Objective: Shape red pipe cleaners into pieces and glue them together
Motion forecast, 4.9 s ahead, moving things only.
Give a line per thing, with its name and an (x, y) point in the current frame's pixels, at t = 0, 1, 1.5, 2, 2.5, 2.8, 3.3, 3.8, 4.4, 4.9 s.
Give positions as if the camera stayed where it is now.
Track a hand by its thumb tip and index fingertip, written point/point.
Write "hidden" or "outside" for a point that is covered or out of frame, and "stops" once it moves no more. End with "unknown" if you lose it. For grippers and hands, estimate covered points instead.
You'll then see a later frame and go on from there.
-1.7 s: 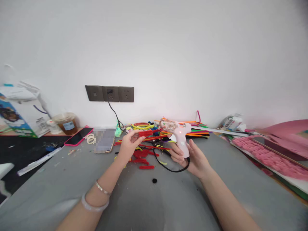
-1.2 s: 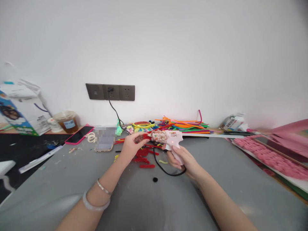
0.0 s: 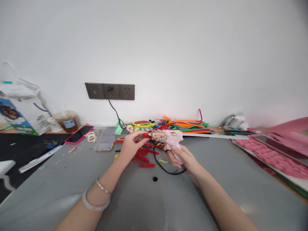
pink hot glue gun: (173, 139) (176, 137) (177, 137) (176, 139) (173, 140) (174, 140) (176, 138) (177, 138) (195, 132) (212, 152)
left hand: (149, 139)/(147, 134) (146, 136)/(145, 132) (145, 135)/(144, 132) (149, 139)/(145, 136) (150, 140)/(147, 137) (148, 139)/(147, 136) (148, 138)/(144, 134) (146, 136)/(143, 133) (143, 133)/(141, 130) (143, 133)/(140, 131)
right hand: (171, 145)/(165, 150) (174, 143)/(169, 150) (175, 142)/(170, 148) (174, 147)/(170, 152) (172, 147)/(166, 152) (173, 147)/(166, 152) (173, 146)/(169, 151) (174, 145)/(172, 151) (194, 135)/(182, 142) (210, 151)/(202, 168)

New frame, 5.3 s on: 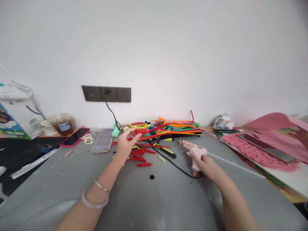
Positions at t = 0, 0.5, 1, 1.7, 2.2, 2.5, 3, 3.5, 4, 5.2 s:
red pipe cleaner craft piece: (141, 132) (141, 132) (141, 132) (147, 137) (149, 139) stops
short red pipe cleaner piece: (144, 165) (144, 165) (141, 169) (152, 133) (152, 134) (152, 135) (151, 137) stops
left hand: (141, 134)/(138, 132) (141, 134)/(138, 132) (141, 134)/(138, 132) (147, 141)/(144, 137) (149, 142)/(147, 139) (150, 142)/(148, 140) (150, 142)/(148, 140) (150, 143)/(146, 140) (150, 144)/(149, 141) (150, 144)/(149, 143)
right hand: (187, 153)/(193, 165) (183, 152)/(189, 161) (144, 171)/(144, 171) (155, 135)/(156, 137) (155, 135)/(156, 138) stops

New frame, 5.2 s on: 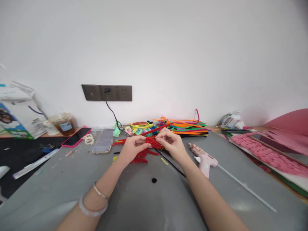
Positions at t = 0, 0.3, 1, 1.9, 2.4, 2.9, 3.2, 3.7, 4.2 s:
pink hot glue gun: (205, 160) (205, 160) (205, 160) (205, 160) (214, 156) (201, 152) (183, 155) (180, 155) (181, 156)
left hand: (152, 145)/(151, 144) (152, 146)/(151, 144) (152, 146)/(148, 143) (148, 140)/(144, 137) (151, 143)/(146, 140) (155, 146)/(149, 145) (156, 148)/(150, 144) (156, 150)/(150, 146) (154, 147)/(149, 143)
right hand: (156, 137)/(157, 140) (153, 139)/(155, 143) (154, 139)/(155, 143) (197, 163)/(208, 180) (205, 161)/(207, 169) (188, 158)/(188, 169) (175, 161)/(169, 162) (171, 161)/(169, 163) (172, 162)/(168, 160)

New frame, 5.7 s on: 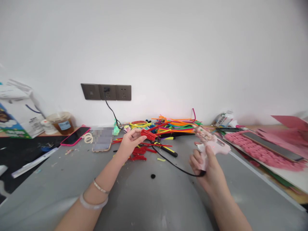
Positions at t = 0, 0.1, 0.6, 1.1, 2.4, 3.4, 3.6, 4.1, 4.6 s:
pink hot glue gun: (212, 144) (212, 148) (202, 151) (204, 156) stops
red pipe cleaner craft piece: (149, 135) (148, 135) (146, 132) (145, 131) (141, 129) (143, 131) (144, 131) (147, 132) (144, 129)
short red pipe cleaner piece: hidden hidden hidden hidden (147, 149) (152, 143) (153, 142) (152, 139) (151, 138)
left hand: (147, 137)/(142, 133) (146, 136)/(142, 133) (144, 134)/(140, 131) (143, 132)/(139, 130) (140, 129)/(135, 127) (141, 132)/(137, 129) (142, 132)/(137, 130) (144, 132)/(142, 134) (139, 128)/(137, 131)
right hand: (205, 144)/(198, 151) (208, 143)/(202, 151) (189, 156)/(195, 158) (195, 160)/(206, 168) (149, 150)/(151, 152) (159, 144)/(160, 143) (158, 143)/(159, 142) (153, 140)/(157, 138) (153, 141)/(156, 138)

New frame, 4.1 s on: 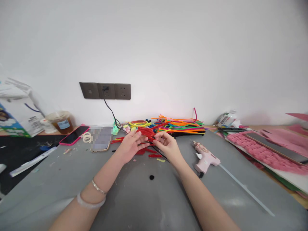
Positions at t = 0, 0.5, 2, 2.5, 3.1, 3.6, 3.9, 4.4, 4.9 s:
red pipe cleaner craft piece: (146, 132) (143, 129) (146, 132) (147, 132) (144, 131) (148, 134) (143, 130) (146, 138) (146, 138)
short red pipe cleaner piece: (151, 139) (150, 138) (149, 147) (151, 140) (147, 142) (147, 145) (150, 142) (159, 139) (163, 138)
left hand: (143, 132)/(141, 134) (138, 128)/(135, 131) (143, 132)/(143, 133) (143, 132)/(140, 134) (141, 131)/(138, 132) (144, 134)/(145, 134) (140, 131)/(137, 131) (144, 135)/(142, 134) (145, 136)/(143, 134)
right hand: (152, 140)/(156, 138) (152, 141)/(156, 139) (146, 150)/(146, 147) (151, 142)/(152, 140) (149, 144)/(151, 145) (146, 149)/(153, 148) (149, 145)/(151, 144) (157, 140)/(162, 140) (160, 139)/(160, 138)

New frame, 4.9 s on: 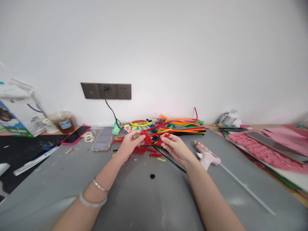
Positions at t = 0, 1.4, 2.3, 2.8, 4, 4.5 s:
red pipe cleaner craft piece: (147, 138) (147, 141) (151, 151) (152, 152) (152, 151) (150, 142)
short red pipe cleaner piece: (164, 137) (157, 142) (155, 147) (156, 148) (156, 148) (153, 141)
left hand: (146, 135)/(144, 134) (147, 136)/(146, 136) (154, 147)/(153, 148) (154, 149)/(153, 149) (154, 146)/(152, 146) (150, 137)/(148, 136)
right hand: (161, 138)/(161, 138) (162, 139)/(164, 142) (158, 149)/(162, 153) (156, 149)/(160, 152) (159, 143)/(161, 142) (153, 139)/(155, 141)

